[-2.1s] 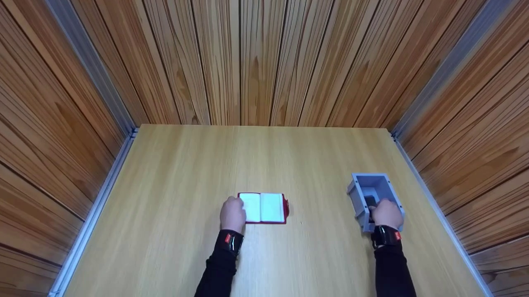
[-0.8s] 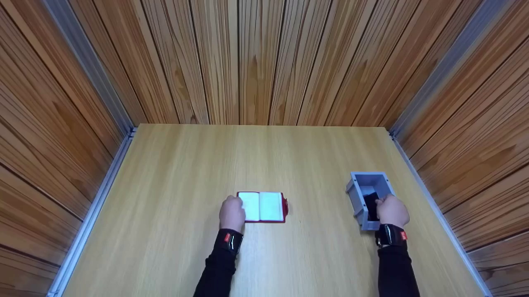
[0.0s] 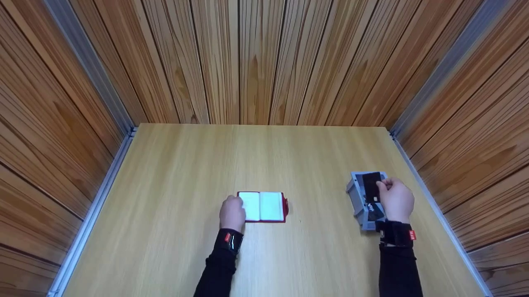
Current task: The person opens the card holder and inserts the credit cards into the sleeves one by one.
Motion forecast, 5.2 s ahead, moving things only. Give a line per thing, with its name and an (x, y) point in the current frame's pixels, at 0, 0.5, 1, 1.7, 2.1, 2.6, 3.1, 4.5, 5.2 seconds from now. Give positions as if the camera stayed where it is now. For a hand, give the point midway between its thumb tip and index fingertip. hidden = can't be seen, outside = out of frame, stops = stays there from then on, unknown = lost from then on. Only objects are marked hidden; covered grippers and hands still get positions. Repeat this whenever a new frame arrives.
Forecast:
plain black credit card: (373, 187) (348, 185) (322, 185) (293, 189) (277, 193) (267, 196) (264, 198) (260, 205) (256, 205)
right hand: (385, 184) (360, 181) (334, 180) (303, 186) (288, 190) (278, 194) (275, 196) (270, 202) (267, 202)

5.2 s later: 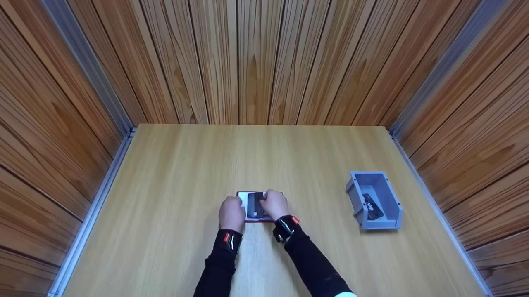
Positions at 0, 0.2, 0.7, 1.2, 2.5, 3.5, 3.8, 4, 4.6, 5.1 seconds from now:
right hand: (267, 202) (266, 202) (263, 200) (261, 202) (275, 194) (279, 198) (279, 200) (278, 201) (275, 201) (270, 201)

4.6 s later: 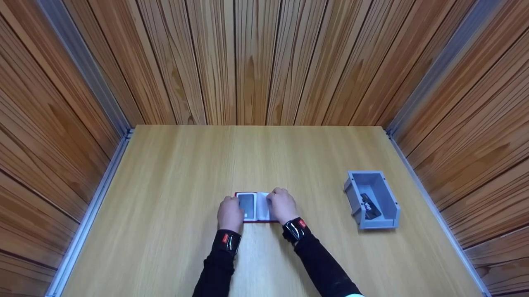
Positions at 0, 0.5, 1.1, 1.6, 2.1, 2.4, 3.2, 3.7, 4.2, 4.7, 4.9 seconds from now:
right hand: (273, 202) (268, 201) (263, 199) (260, 203) (260, 206) (259, 206) (260, 206) (260, 205) (260, 206) (262, 203) (270, 200)

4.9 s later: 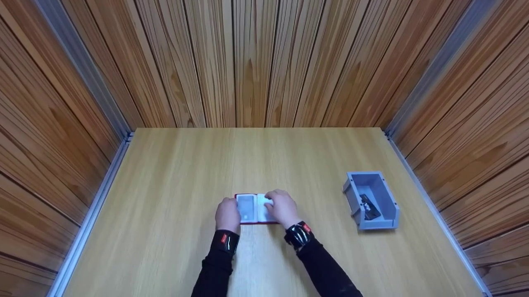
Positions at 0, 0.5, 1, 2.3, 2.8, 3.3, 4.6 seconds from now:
right hand: (270, 201) (309, 193) (352, 190) (375, 208) (375, 208) (375, 206) (381, 202)

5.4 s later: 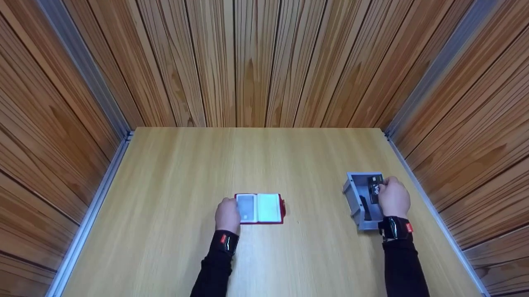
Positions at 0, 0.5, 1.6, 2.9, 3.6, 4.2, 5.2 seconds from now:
black VIP credit card: (375, 190) (361, 181) (307, 187) (272, 199) (261, 202) stops
right hand: (388, 185) (374, 177) (317, 183) (282, 196) (272, 199) stops

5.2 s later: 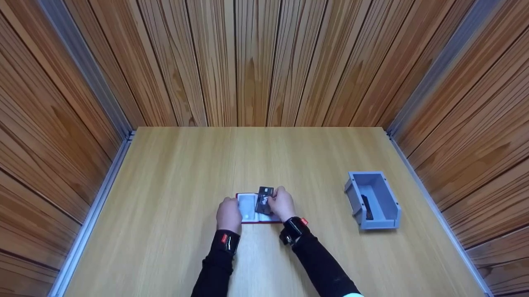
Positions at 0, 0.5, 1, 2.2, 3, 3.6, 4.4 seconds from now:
black VIP credit card: (264, 200) (262, 206) (261, 206) (253, 206) (247, 207) stops
right hand: (275, 198) (273, 203) (271, 204) (265, 202) (260, 204) (261, 202) (273, 198)

